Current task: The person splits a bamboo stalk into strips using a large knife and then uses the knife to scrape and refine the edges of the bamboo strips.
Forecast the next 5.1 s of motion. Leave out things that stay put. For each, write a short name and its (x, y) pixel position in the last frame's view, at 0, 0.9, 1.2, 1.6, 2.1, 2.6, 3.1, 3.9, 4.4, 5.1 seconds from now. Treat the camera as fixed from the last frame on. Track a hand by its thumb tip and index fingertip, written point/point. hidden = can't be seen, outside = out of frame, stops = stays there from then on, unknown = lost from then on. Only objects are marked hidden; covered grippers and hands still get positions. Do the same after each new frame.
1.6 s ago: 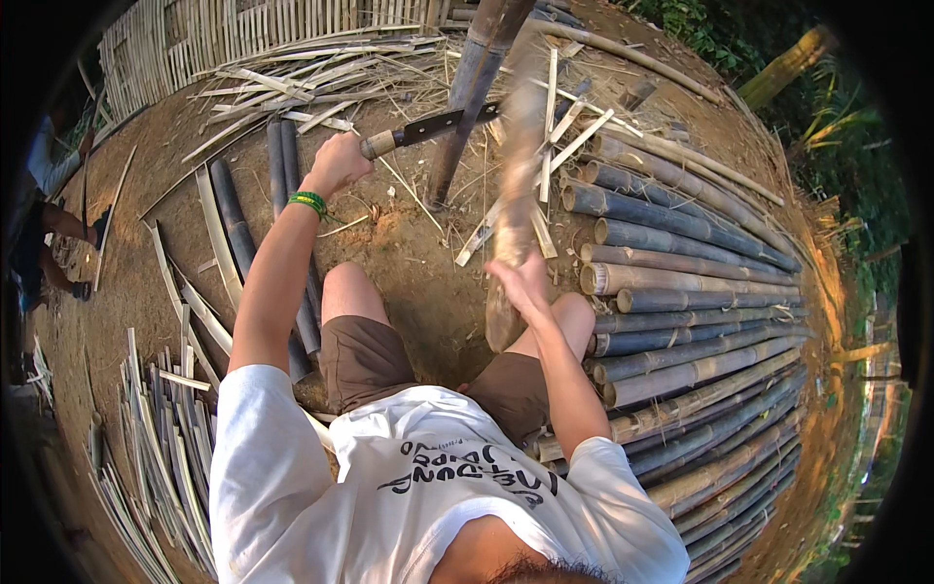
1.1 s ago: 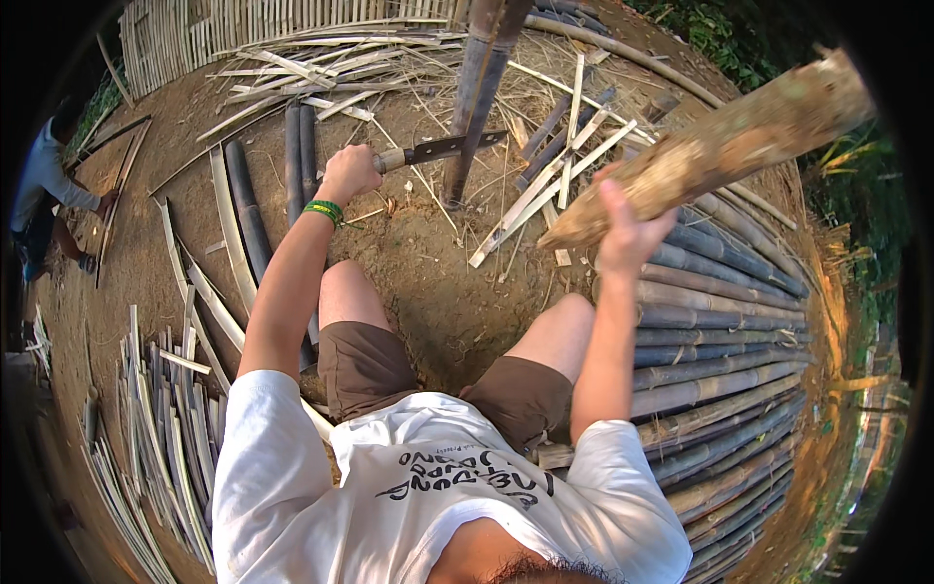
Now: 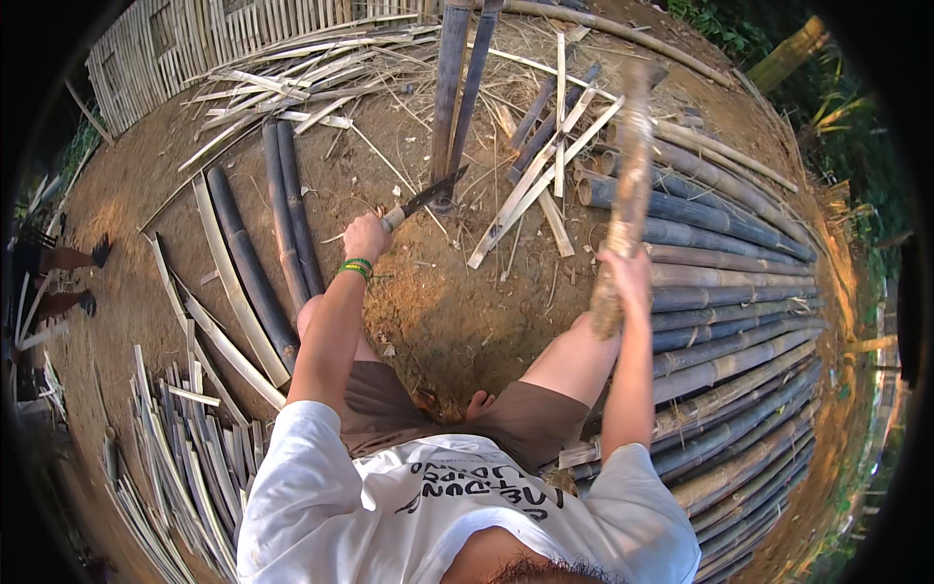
large knife with wooden handle: (413, 204) (457, 252) (449, 261) (473, 255) (495, 253) (463, 267) (462, 262) (596, 192) (503, 220) (484, 227)
thick wooden club: (628, 197) (647, 253) stops
dark split bamboo section: (450, 88) (450, 88) (435, 119) (409, 110) (376, 100) (335, 91) (283, 112) (391, 65) (416, 107) (441, 116)
left hand: (384, 236)/(374, 231) (419, 34)/(379, 23) outside outside outside/(328, 3) (268, 4)/(292, 22) (207, 56)/(255, 56) (405, 54)/(397, 47) (452, 116)/(443, 110) (471, 128)/(454, 119)
right hand: (601, 254)/(614, 246) (441, 258)/(468, 248) (442, 277)/(451, 273) (474, 275)/(477, 265) (495, 281)/(502, 280) (450, 284)/(454, 288) (450, 287)/(454, 291) (548, 287)/(550, 269) (484, 393)/(517, 335) (490, 396)/(528, 351)

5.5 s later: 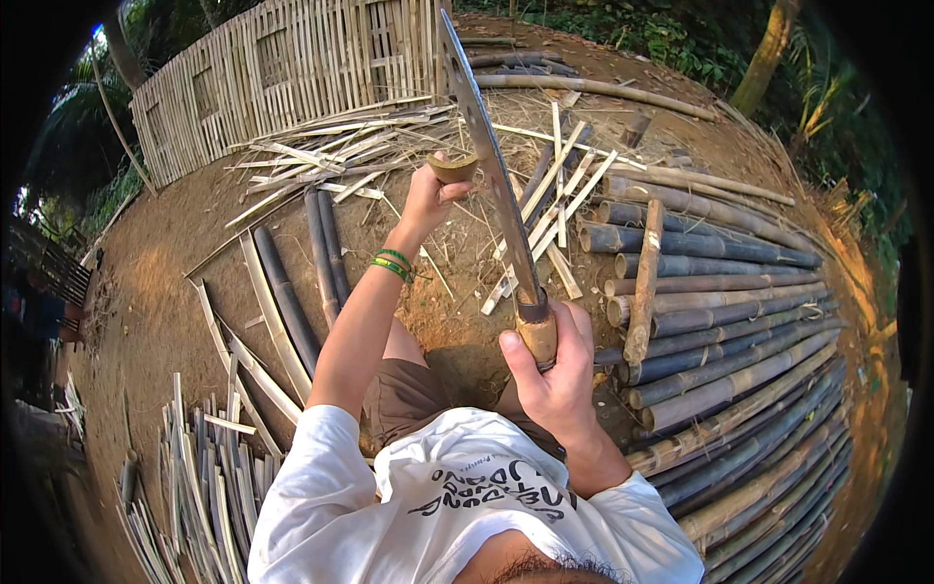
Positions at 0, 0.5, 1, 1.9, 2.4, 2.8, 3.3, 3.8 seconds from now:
large knife with wooden handle: (509, 219) (494, 207) (498, 209) (468, 211) (463, 225) (477, 209) stops
dark split bamboo section: (454, 171) (446, 173) (450, 172) (430, 176) stops
left hand: (474, 180)/(460, 177) (471, 181)/(456, 176) (454, 177)/(439, 146) (451, 176)/(442, 176) (448, 183)/(440, 178) (449, 182)/(441, 180) stops
right hand: (504, 336)/(529, 301) (498, 334)/(518, 299) (502, 327)/(523, 299) (493, 339)/(517, 303) (493, 345)/(518, 307) (496, 345)/(517, 309) (495, 348)/(515, 312) (503, 350)/(523, 322)

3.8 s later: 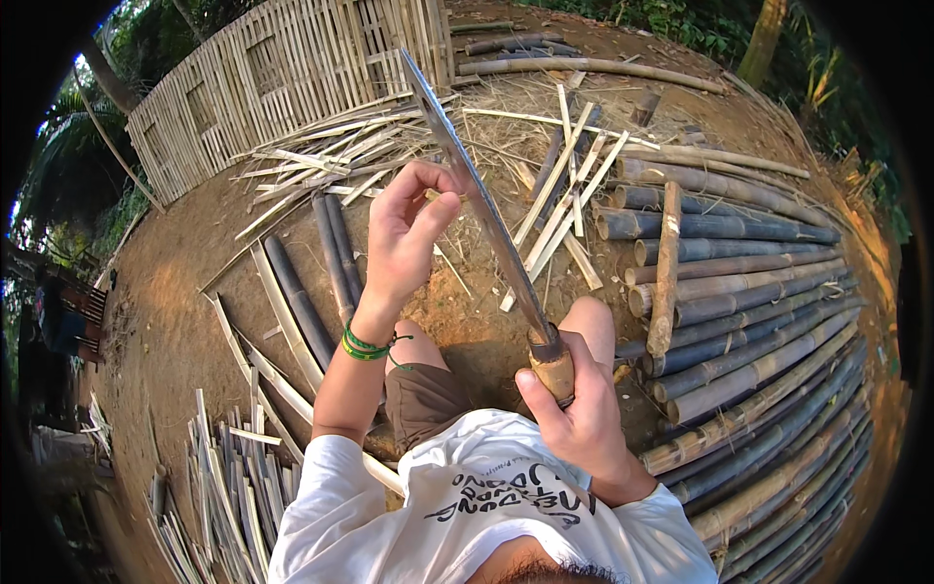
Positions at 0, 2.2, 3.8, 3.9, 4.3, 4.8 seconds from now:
large knife with wooden handle: (489, 219) (540, 204) (360, 103) (348, 107) (327, 119) (368, 101)
thick wooden club: (665, 269) (665, 269) (679, 265) (670, 260) (662, 259) (745, 27)
dark split bamboo section: (438, 194) (483, 171) (461, 99) (450, 102) (435, 103) (429, 95)
right hand: (520, 376)/(540, 343) (546, 346)/(565, 317) (623, 274)/(651, 268) (638, 291)/(669, 284) (646, 294)/(657, 293) (713, 89)/(769, 51)

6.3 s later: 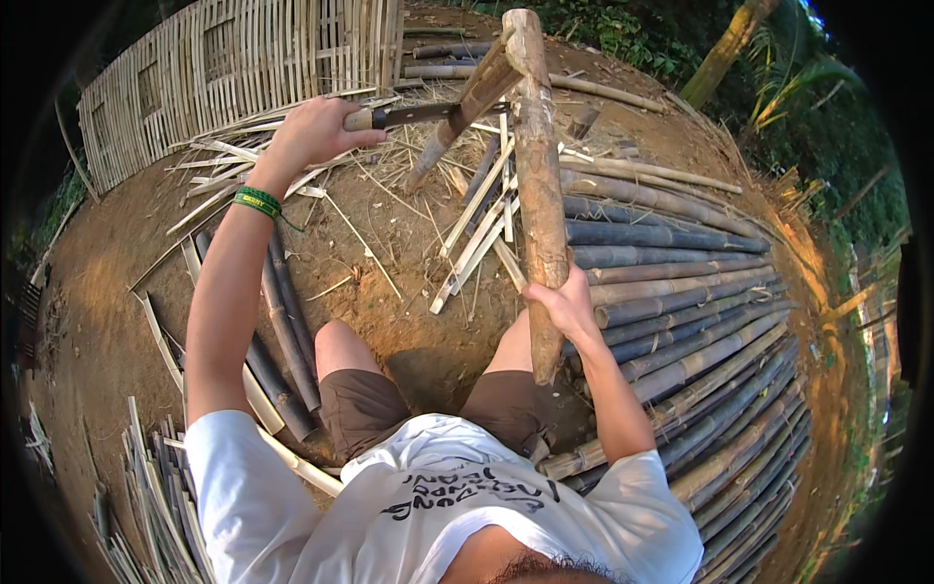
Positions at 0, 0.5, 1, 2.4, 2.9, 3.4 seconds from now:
large knife with wooden handle: (409, 115) (391, 109) (383, 115) (415, 184) (451, 200) (446, 212)
thick wooden club: (539, 190) (674, 169) (701, 147) (681, 337) stops
dark split bamboo section: (461, 117) (446, 107) (438, 104) (444, 76) (413, 104) (399, 124)
narrow bamboo strip: hidden hidden hidden (453, 75) (496, 195) (496, 195)
left hand: (384, 137)/(345, 130) (375, 133)/(339, 136) (377, 137)/(340, 141) (425, 139)/(427, 186) (350, 37)/(367, 36) (343, 4)/(373, 26)
right hand: (531, 286)/(542, 263) (577, 200)/(611, 172) (664, 130)/(693, 107) (475, 182)/(447, 200) (440, 203)/(462, 208) (443, 245)/(452, 219)

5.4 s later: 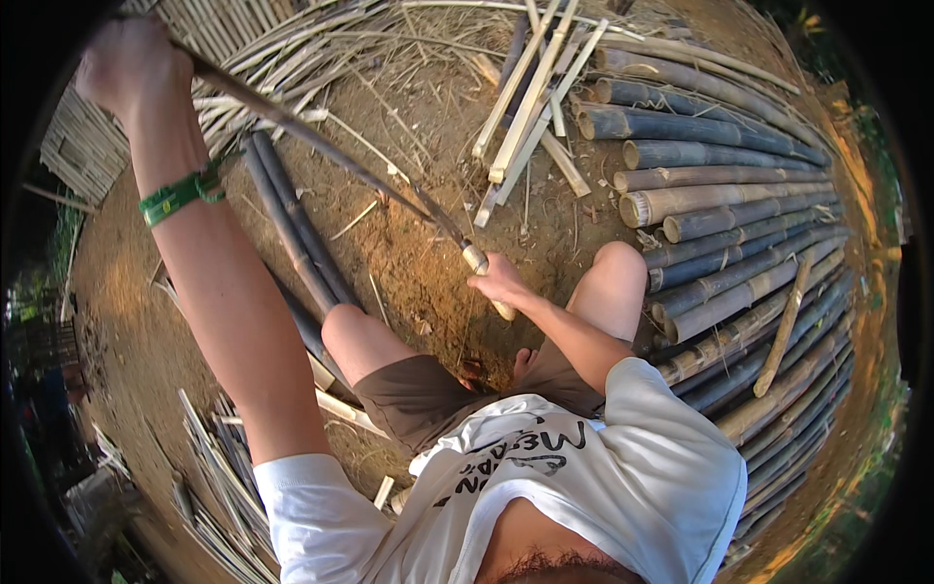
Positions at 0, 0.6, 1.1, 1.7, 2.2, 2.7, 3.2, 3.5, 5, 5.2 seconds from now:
large knife with wooden handle: (464, 245) (535, 233) (632, 211) (518, 209) (473, 263) (469, 240) (469, 244) (465, 247) (446, 258) (446, 263)
dark split bamboo section: hidden (249, 69) outside hidden hidden hidden hidden hidden hidden hidden
dark half-round bamboo length: (285, 226) (285, 226) (285, 226) (285, 226) (285, 226) (271, 292) (267, 282) (234, 291) (290, 315) (343, 284)
right hand: (471, 283)/(480, 266) (519, 280)/(526, 268) (601, 260)/(609, 261) (512, 256)/(519, 252) (479, 281)/(482, 250) (475, 248)/(477, 226) (471, 255)/(475, 233) (464, 259)/(471, 237) (435, 288)/(451, 256) (439, 294)/(452, 261)

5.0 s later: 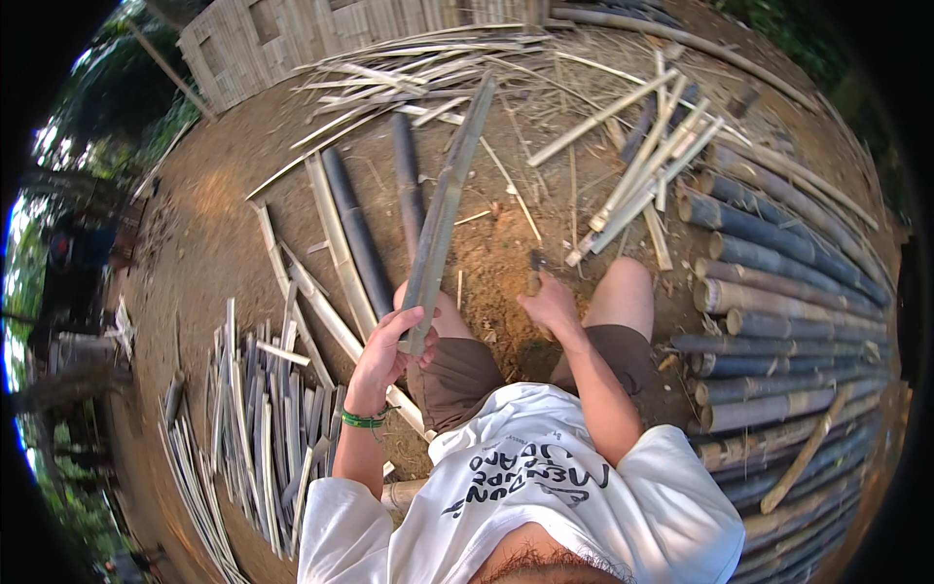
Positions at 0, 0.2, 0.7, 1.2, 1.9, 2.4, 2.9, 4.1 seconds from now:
large knife with wooden handle: (539, 274) (537, 278) (538, 276) (539, 277) (554, 285) (626, 231) (620, 162) (612, 156)
dark half-round bamboo length: (442, 212) (495, 215) (471, 208) (424, 153) (464, 59) (542, 87) (559, 99) (562, 111)
left hand: (413, 304)/(438, 312) (429, 287)/(455, 305) (369, 240)/(425, 239) (344, 180)/(357, 182) (430, 54)/(422, 42) (537, 90)/(535, 74) (556, 110)/(548, 81) (566, 125)/(563, 92)
right hand: (520, 296)/(542, 276) (522, 301)/(542, 280) (530, 301)/(544, 280) (533, 303)/(545, 279) (547, 299)/(549, 301) (605, 307)/(617, 287) (599, 299)/(606, 260) (592, 297)/(608, 256)

